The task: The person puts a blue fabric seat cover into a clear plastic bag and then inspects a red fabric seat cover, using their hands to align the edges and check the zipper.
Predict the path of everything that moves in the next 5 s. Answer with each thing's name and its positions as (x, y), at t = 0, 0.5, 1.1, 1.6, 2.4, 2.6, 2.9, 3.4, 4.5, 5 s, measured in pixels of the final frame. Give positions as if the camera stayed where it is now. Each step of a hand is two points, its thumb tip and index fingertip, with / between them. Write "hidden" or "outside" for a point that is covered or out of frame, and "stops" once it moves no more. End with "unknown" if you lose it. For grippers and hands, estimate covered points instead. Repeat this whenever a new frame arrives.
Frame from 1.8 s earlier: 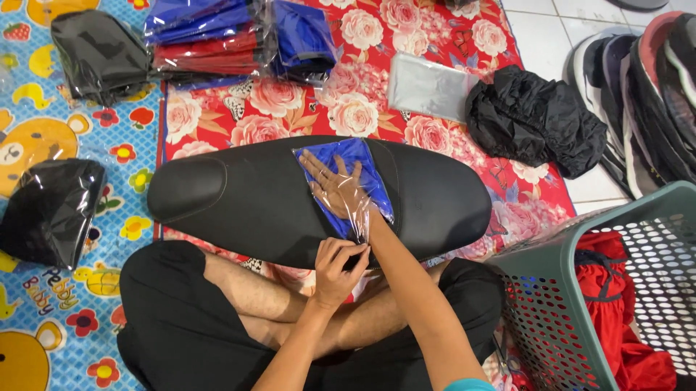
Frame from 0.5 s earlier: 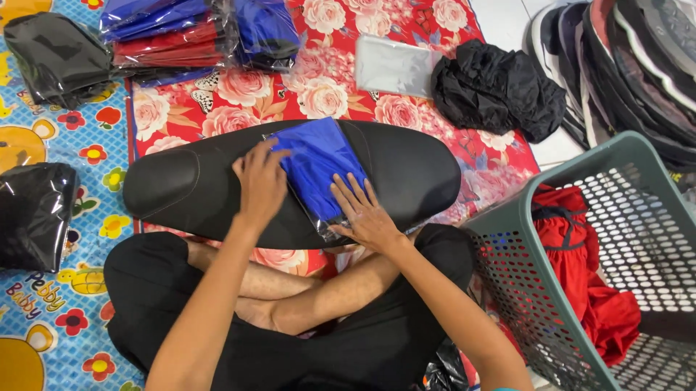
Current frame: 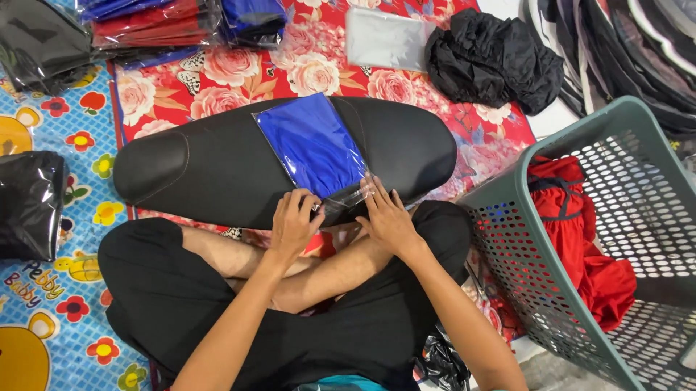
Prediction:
blue seat cover in clear plastic bag: (311, 150) (308, 149) (307, 151) (309, 152) (305, 156) (308, 159) (310, 159) (312, 156) (308, 35) (269, 0)
left hand: (324, 205)/(318, 202) (314, 205)/(309, 205) (301, 205)/(295, 208) (272, 210)/(292, 203) (310, 197)/(309, 199) (307, 198)/(306, 203) (315, 196)/(310, 201) (312, 197)/(306, 205) (256, 133)/(249, 135) (249, 142)/(247, 138)
right hand: (358, 219)/(363, 181) (357, 190)/(373, 158) (356, 185)/(361, 172) (349, 194)/(360, 185) (342, 181)/(340, 184) (332, 189)/(341, 194) (336, 184)/(341, 194) (335, 184)/(336, 190) (323, 52)/(334, 54) (281, 18)/(286, 17)

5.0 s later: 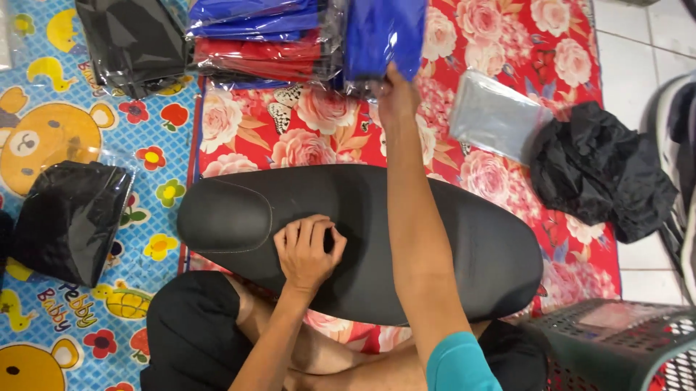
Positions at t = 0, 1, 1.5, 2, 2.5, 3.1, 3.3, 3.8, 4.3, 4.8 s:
blue seat cover in clear plastic bag: (385, 35) (372, 32) (374, 61) stops
left hand: (331, 227)/(329, 223) (334, 222)/(335, 225) (329, 235)/(331, 239) (335, 229)/(332, 233) (327, 227)/(328, 225) (326, 229)/(327, 227) (328, 229)/(329, 228) (415, 312)/(414, 298) (421, 376)/(432, 351) (329, 378)/(339, 358)
right hand: (395, 65)/(400, 63) (388, 64)/(392, 83) (600, 222)/(621, 223) outside/(627, 384) outside/(648, 390) outside outside unknown

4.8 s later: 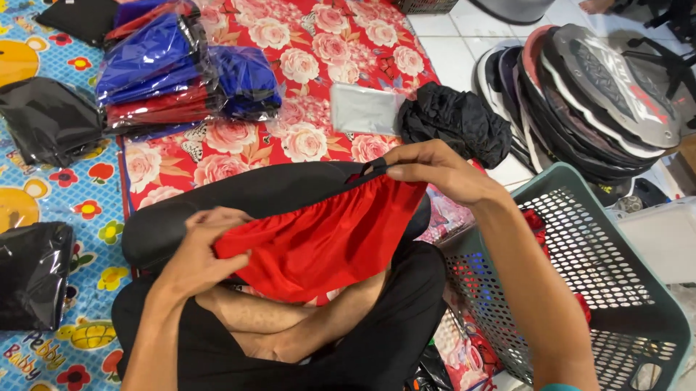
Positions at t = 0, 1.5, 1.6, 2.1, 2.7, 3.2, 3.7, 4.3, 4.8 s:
red seat cover with dark trim: (324, 237) (295, 202) (295, 202) (296, 202) (294, 204) (297, 201) (298, 217) (300, 229) (290, 226)
small black thread snips: hidden (433, 268) (433, 268) (433, 268) (433, 268) (433, 268) (433, 268) (447, 286) (445, 288)
left hand: (247, 258)/(251, 243) (297, 218)/(296, 211) (296, 217)/(296, 212) (292, 223)/(292, 219) (287, 225)/(285, 220) (295, 220)/(297, 215) (288, 237)/(285, 231) (277, 239)/(275, 235) (287, 244)/(282, 241)
right hand: (399, 170)/(382, 172) (305, 210)/(303, 217) (304, 210)/(302, 218) (303, 212)/(303, 219) (305, 212)/(303, 218) (303, 218)/(301, 221) (310, 226)/(304, 224) (441, 282)/(443, 282) (414, 316)/(422, 304)

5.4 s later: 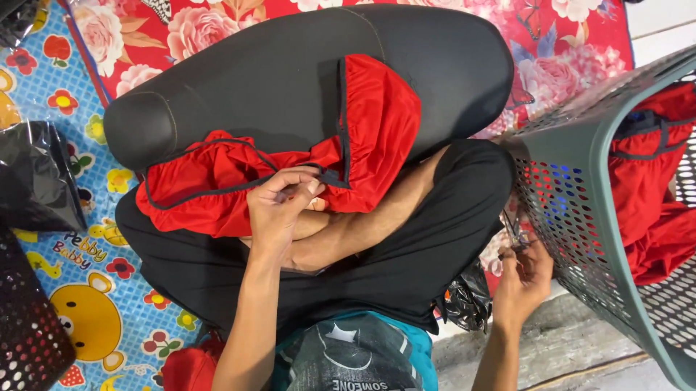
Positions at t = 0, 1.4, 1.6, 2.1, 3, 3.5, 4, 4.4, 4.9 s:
red seat cover with dark trim: (299, 165) (284, 154) (284, 155) (282, 156) stops
small black thread snips: (514, 235) (370, 199) (371, 199) (374, 194) (353, 207) (351, 201) (349, 198) (350, 198) (358, 206)
right hand: (504, 253)/(527, 236) (327, 187)/(327, 180) (327, 188)/(328, 180) (331, 185)/(331, 178) (344, 210)/(334, 198) (346, 200)/(334, 193) (345, 200)/(336, 189) (347, 199)/(339, 187) (352, 205)/(342, 192)

